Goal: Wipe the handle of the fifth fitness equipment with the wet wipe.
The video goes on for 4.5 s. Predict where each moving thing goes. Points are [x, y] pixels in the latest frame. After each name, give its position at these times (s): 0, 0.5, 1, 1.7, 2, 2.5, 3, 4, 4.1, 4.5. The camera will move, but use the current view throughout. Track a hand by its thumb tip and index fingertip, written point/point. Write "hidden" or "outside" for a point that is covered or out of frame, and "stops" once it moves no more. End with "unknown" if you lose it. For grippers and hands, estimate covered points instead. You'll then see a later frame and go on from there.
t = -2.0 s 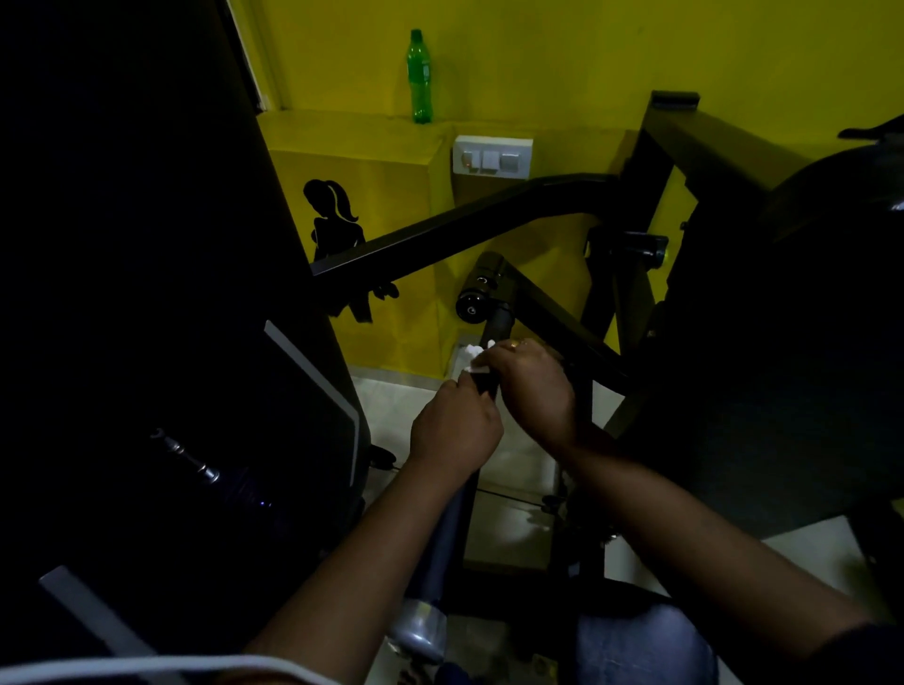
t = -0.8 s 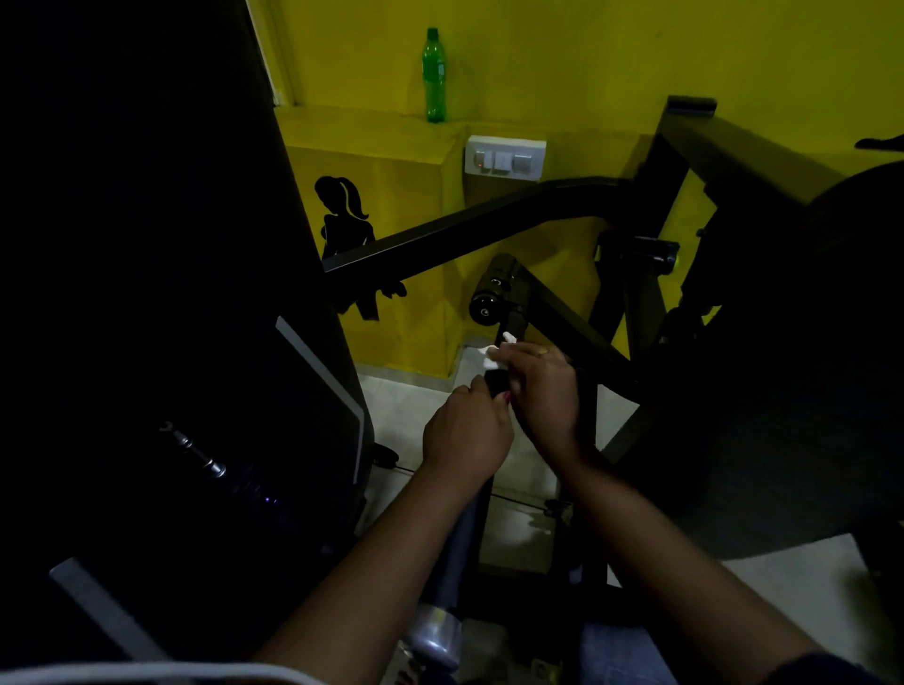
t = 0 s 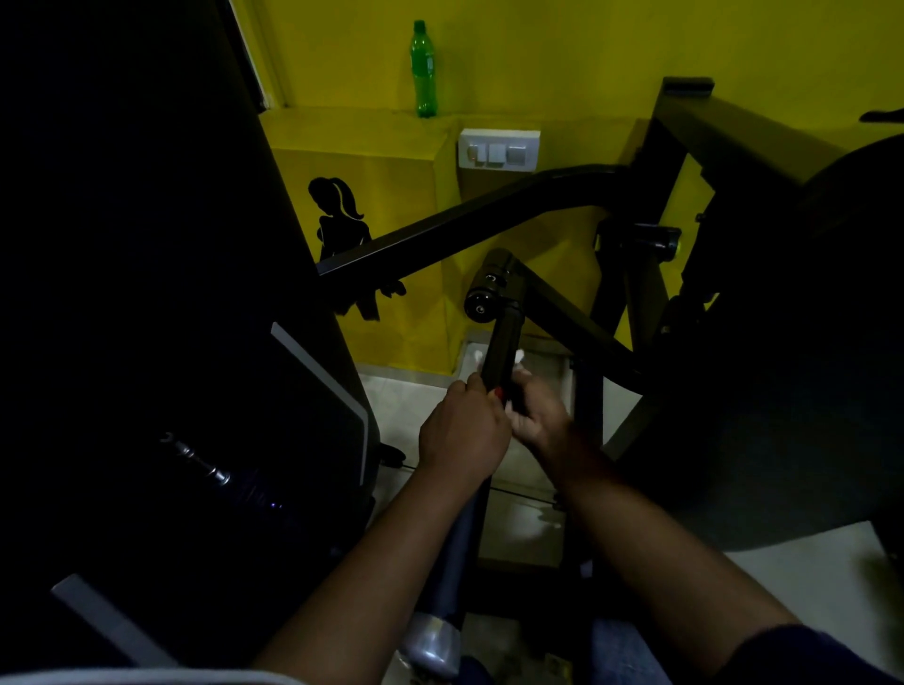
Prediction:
small white wet wipe: [510, 360] [472, 363] [523, 347] [497, 311] [491, 313] [529, 325] [524, 340] hidden hidden hidden
left hand: [494, 385]/[483, 381] [496, 387]/[478, 362] [497, 386]/[479, 365] [497, 383]/[483, 375] [497, 381]/[480, 366] [501, 377]/[486, 372] [501, 374]/[483, 368] [498, 381]/[482, 388] stops
right hand: [505, 372]/[486, 368] [478, 375]/[472, 360] [515, 349]/[515, 352] [509, 313]/[505, 309] [510, 310]/[503, 308] [517, 325]/[512, 329] [507, 344]/[499, 338] [480, 334]/[480, 333] [468, 319]/[469, 318] [459, 307]/[458, 316]

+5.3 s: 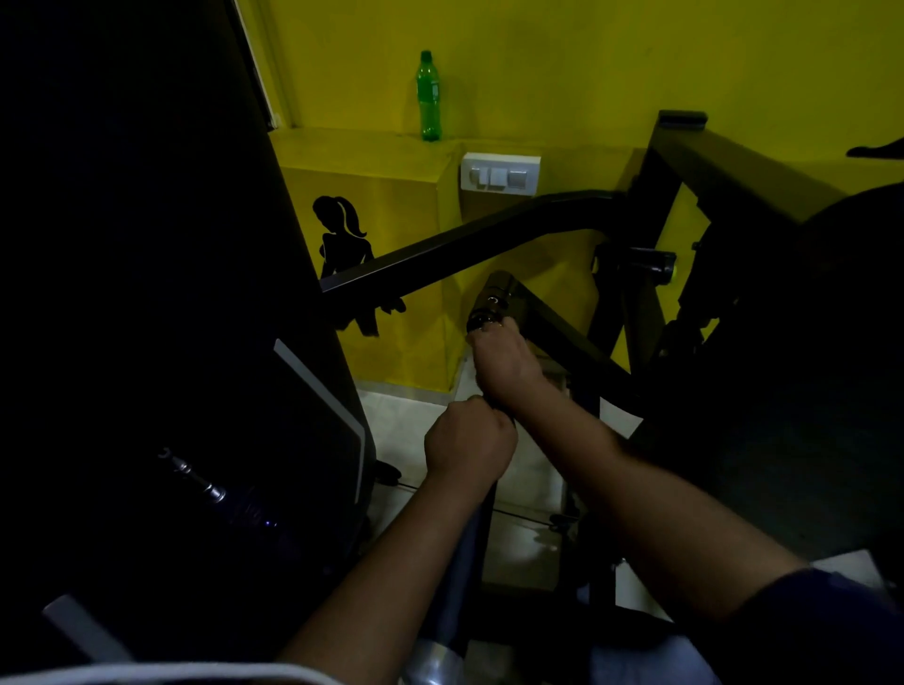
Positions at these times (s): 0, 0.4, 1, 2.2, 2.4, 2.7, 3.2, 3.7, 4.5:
small white wet wipe: hidden [491, 375] [482, 427] [486, 570] [466, 558] [498, 622] outside outside outside
left hand: [488, 402]/[484, 421] [455, 423]/[452, 408] [450, 478]/[459, 458] [418, 561]/[439, 543] [415, 563]/[438, 558] [397, 609]/[427, 598] outside outside outside
right hand: [489, 345]/[479, 332] [490, 397]/[479, 384] [489, 451]/[471, 437] [484, 599]/[479, 593] [483, 570]/[470, 543] [442, 641]/[418, 612] outside outside outside

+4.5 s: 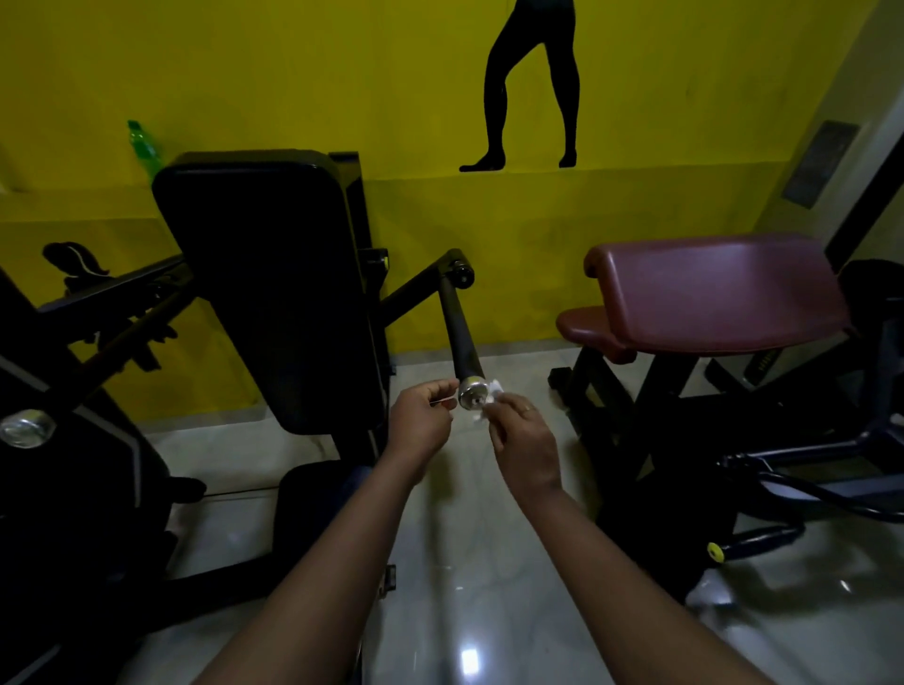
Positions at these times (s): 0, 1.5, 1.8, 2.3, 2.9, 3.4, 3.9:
small white wet wipe: [492, 395] [480, 413] [487, 388] [474, 408] [470, 380] [477, 374] [475, 420]
left hand: [436, 414]/[454, 386] [442, 397]/[465, 382] [433, 398]/[467, 384] [429, 403]/[465, 387] [433, 407]/[463, 387] [433, 406]/[452, 389] [449, 395]/[464, 380]
right hand: [495, 423]/[486, 405] [468, 424]/[473, 404] [481, 404]/[489, 397] [474, 415]/[473, 411] [478, 399]/[467, 380] [475, 399]/[468, 387] [480, 414]/[480, 397]

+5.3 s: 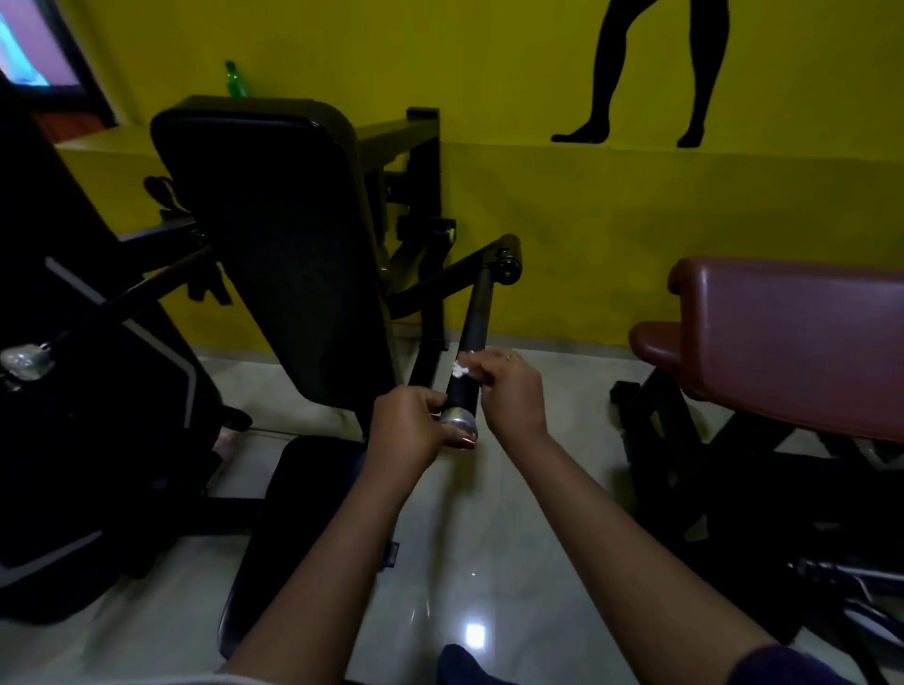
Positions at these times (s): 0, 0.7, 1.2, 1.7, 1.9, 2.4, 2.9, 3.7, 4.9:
small white wet wipe: [460, 369] [462, 375] [462, 379] [431, 410] [433, 400] [474, 379] [454, 391] [466, 368] [458, 369]
left hand: [478, 443]/[459, 405] [455, 434]/[445, 435] [476, 434]/[453, 423] [465, 428]/[430, 386] [466, 431]/[415, 379] [481, 418]/[453, 425] [468, 432]/[448, 426] [448, 388]/[437, 395] [453, 382]/[441, 390]
right hand: [480, 384]/[460, 365] [448, 410]/[433, 411] [484, 400]/[464, 378] [445, 432]/[436, 410] [429, 427]/[428, 409] [486, 395]/[479, 386] [476, 401]/[462, 383] [490, 380]/[468, 361] [464, 365]/[457, 362]

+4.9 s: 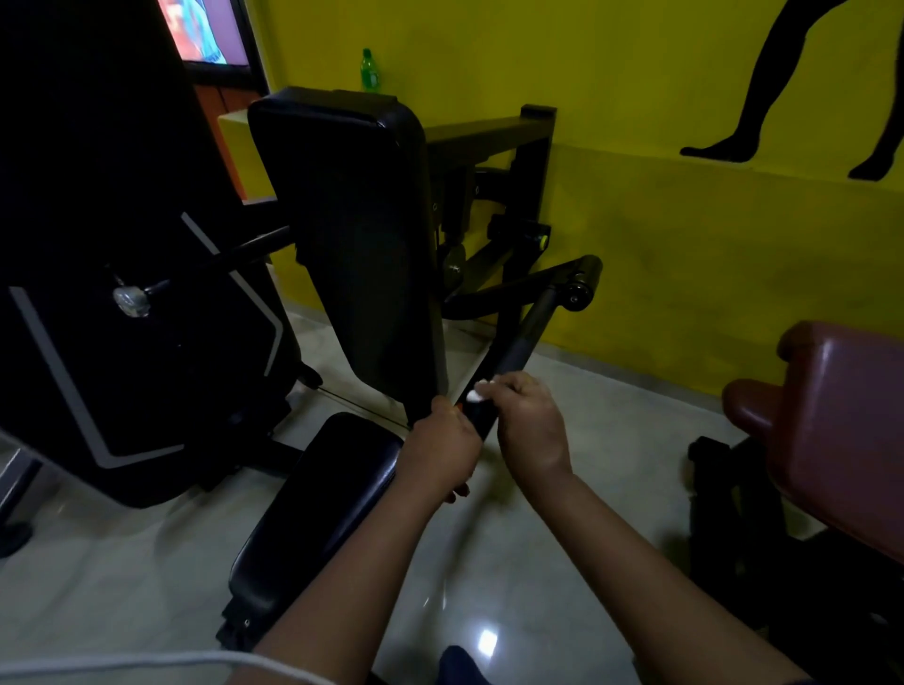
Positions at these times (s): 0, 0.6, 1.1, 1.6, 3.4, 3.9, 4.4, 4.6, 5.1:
small white wet wipe: [476, 395] [499, 396] [464, 402] [504, 410] hidden [499, 373] [513, 377] [512, 398] [496, 379]
left hand: [463, 410]/[453, 414] [463, 412]/[455, 418] [464, 403]/[456, 397] [465, 408]/[459, 395] [458, 422]/[446, 414] [468, 413]/[448, 417] [467, 399]/[466, 416] [467, 392]/[467, 415] [468, 388]/[481, 394]
right hand: [482, 393]/[477, 388] [509, 413]/[501, 394] [458, 409]/[458, 403] [478, 420]/[473, 401] unknown

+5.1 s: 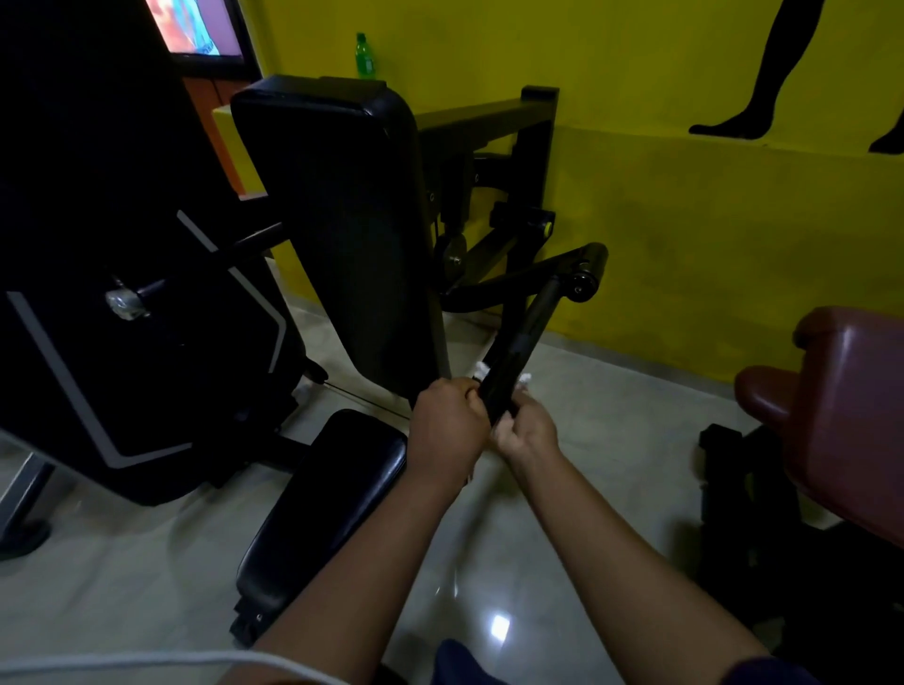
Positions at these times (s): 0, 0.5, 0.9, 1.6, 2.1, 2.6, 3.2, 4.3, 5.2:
small white wet wipe: [497, 376] [523, 362] [518, 347] [493, 366] [497, 356] [499, 347] [511, 347] [493, 357] [524, 350]
left hand: [467, 388]/[481, 393] [481, 396]/[479, 380] [480, 389]/[484, 373] [479, 385]/[487, 391] [476, 386]/[474, 408] [480, 370]/[488, 373] [499, 365]/[486, 364] [500, 360]/[486, 364] [492, 367]/[500, 358]
right hand: [509, 391]/[495, 378] [526, 372]/[521, 362] [530, 358]/[520, 347] [512, 364]/[499, 361] [507, 347]/[496, 347] [510, 358]/[504, 348] [529, 363]/[514, 339] [489, 386]/[491, 359] [541, 356]/[529, 339]

